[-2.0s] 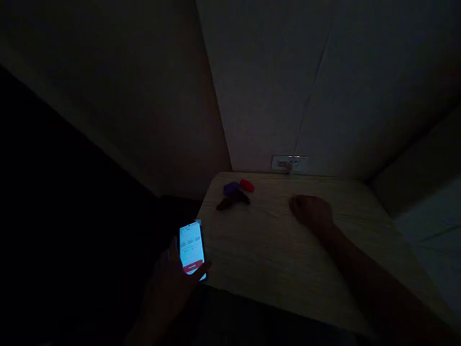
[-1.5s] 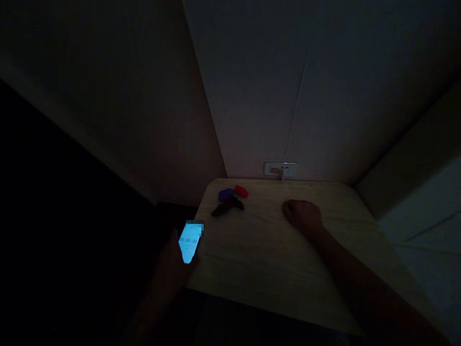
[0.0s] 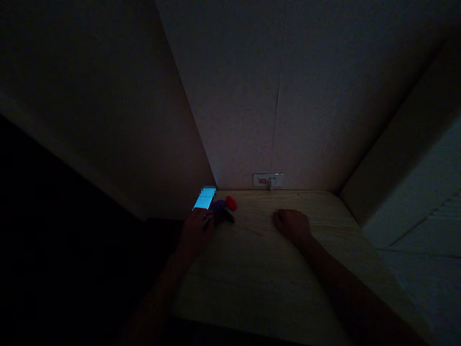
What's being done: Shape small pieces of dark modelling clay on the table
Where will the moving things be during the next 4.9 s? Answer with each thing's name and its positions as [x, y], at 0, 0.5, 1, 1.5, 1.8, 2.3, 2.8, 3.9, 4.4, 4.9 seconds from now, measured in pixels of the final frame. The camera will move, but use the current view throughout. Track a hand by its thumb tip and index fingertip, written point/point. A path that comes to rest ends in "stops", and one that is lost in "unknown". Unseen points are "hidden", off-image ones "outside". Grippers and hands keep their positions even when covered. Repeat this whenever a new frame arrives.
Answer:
dark brown lump of clay: [212, 221] [213, 221] [245, 225] [271, 210] [271, 217] [271, 208] [269, 210] [272, 213] [272, 215] [274, 216]
left hand: [212, 218]/[214, 214] [214, 227]/[213, 215] [244, 227]/[248, 226] [276, 213]/[274, 213] [269, 211]/[274, 216] [268, 208]/[270, 203] [268, 214]/[265, 203] [274, 220]/[265, 208] [273, 221]/[267, 208] [272, 219]/[271, 210]
right hand: [275, 214]/[278, 220] [275, 213]/[278, 219] [277, 207]/[276, 214] [278, 206]/[275, 208] [277, 205]/[282, 215] [280, 207]/[281, 207] [274, 216]/[275, 206] [271, 222]/[276, 210] [274, 219]/[278, 208] [274, 219]/[277, 212]

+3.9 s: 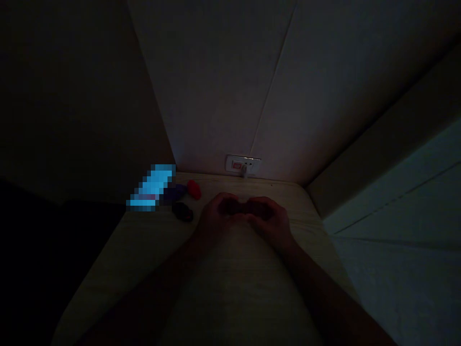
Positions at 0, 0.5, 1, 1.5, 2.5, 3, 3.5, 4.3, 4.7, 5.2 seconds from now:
left hand: [247, 216]/[236, 201] [246, 217]/[239, 201] [244, 214]/[243, 203] [246, 213]/[240, 206] [246, 220]/[244, 206] [243, 210]/[233, 199] [243, 213]/[239, 201] [236, 205]/[236, 197] [244, 211]/[240, 200] [243, 211]/[239, 205]
right hand: [243, 218]/[249, 204] [246, 214]/[251, 202] [248, 215]/[250, 206] [244, 217]/[248, 202] [245, 214]/[246, 202] [251, 207]/[251, 202] [245, 213]/[246, 202] [252, 205]/[249, 207] [246, 215]/[247, 203] [249, 211]/[247, 211]

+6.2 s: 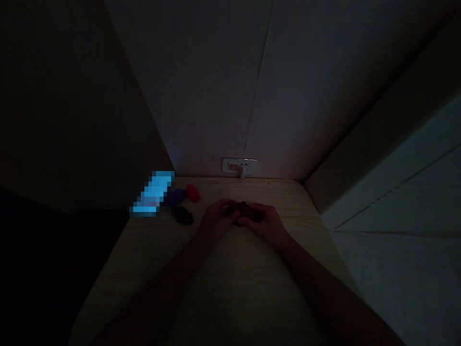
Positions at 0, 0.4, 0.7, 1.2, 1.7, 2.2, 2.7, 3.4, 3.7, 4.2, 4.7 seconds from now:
right hand: [237, 221]/[239, 214] [243, 220]/[244, 217] [242, 222]/[243, 214] [243, 224]/[241, 216] [240, 223]/[242, 212] [247, 213]/[243, 208] [246, 207]/[253, 200] [239, 222]/[238, 206] [238, 225]/[236, 213] [241, 215]/[244, 214] [237, 226]/[241, 205]

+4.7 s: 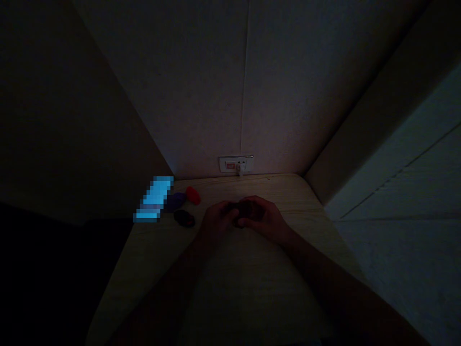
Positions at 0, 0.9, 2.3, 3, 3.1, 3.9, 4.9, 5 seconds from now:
left hand: [240, 211]/[239, 207] [247, 215]/[243, 205] [236, 204]/[235, 200] [239, 209]/[235, 204] [240, 211]/[232, 196] [236, 208]/[236, 202] [241, 212]/[240, 206] [244, 214]/[242, 208]
right hand: [239, 225]/[241, 204] [244, 213]/[248, 205] [244, 207]/[243, 196] [243, 214]/[239, 208] [245, 214]/[241, 211] [248, 204]/[244, 205] [240, 218]/[243, 192] [239, 219]/[241, 194]

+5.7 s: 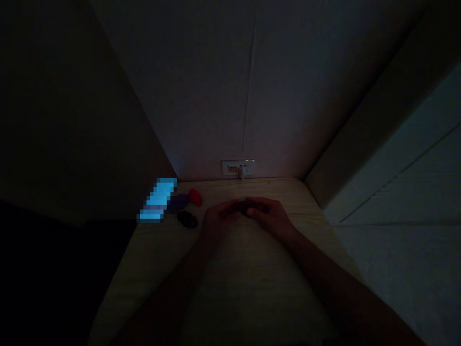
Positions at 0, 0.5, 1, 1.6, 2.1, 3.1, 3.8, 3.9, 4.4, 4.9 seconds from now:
dark brown lump of clay: [244, 207] [247, 207] [248, 207] [241, 209] [242, 214] [239, 210] [240, 207] [238, 208] [239, 215] [243, 214]
left hand: [242, 213]/[239, 201] [239, 209]/[239, 217] [235, 206]/[238, 216] [242, 210]/[239, 201] [240, 208]/[237, 205] [239, 209]/[239, 206] [244, 211]/[244, 206] [244, 212]/[241, 205] [241, 213]/[243, 211] [249, 222]/[246, 209]
right hand: [246, 212]/[245, 200] [245, 213]/[244, 201] [248, 209]/[246, 200] [243, 216]/[242, 204] [236, 228]/[238, 205] [244, 213]/[244, 210] [242, 210]/[245, 207] [243, 213]/[242, 204] [243, 222]/[237, 204] [240, 220]/[240, 210]

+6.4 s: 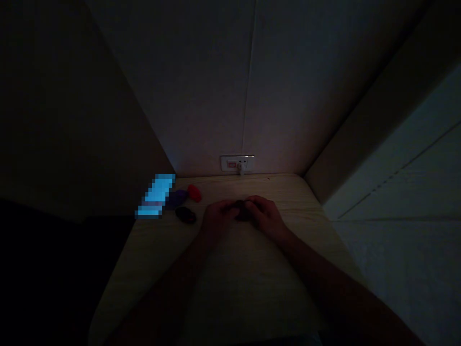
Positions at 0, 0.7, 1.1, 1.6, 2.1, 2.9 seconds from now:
left hand: [239, 210]/[240, 205] [239, 205]/[238, 203] [235, 201]/[240, 206] [246, 210]/[242, 202] [243, 210]/[241, 198] [243, 207]/[244, 199]
right hand: [245, 203]/[243, 206] [243, 214]/[245, 204] [244, 219]/[244, 210] [246, 206]/[249, 203] [251, 195]/[253, 214] [250, 197]/[251, 210]

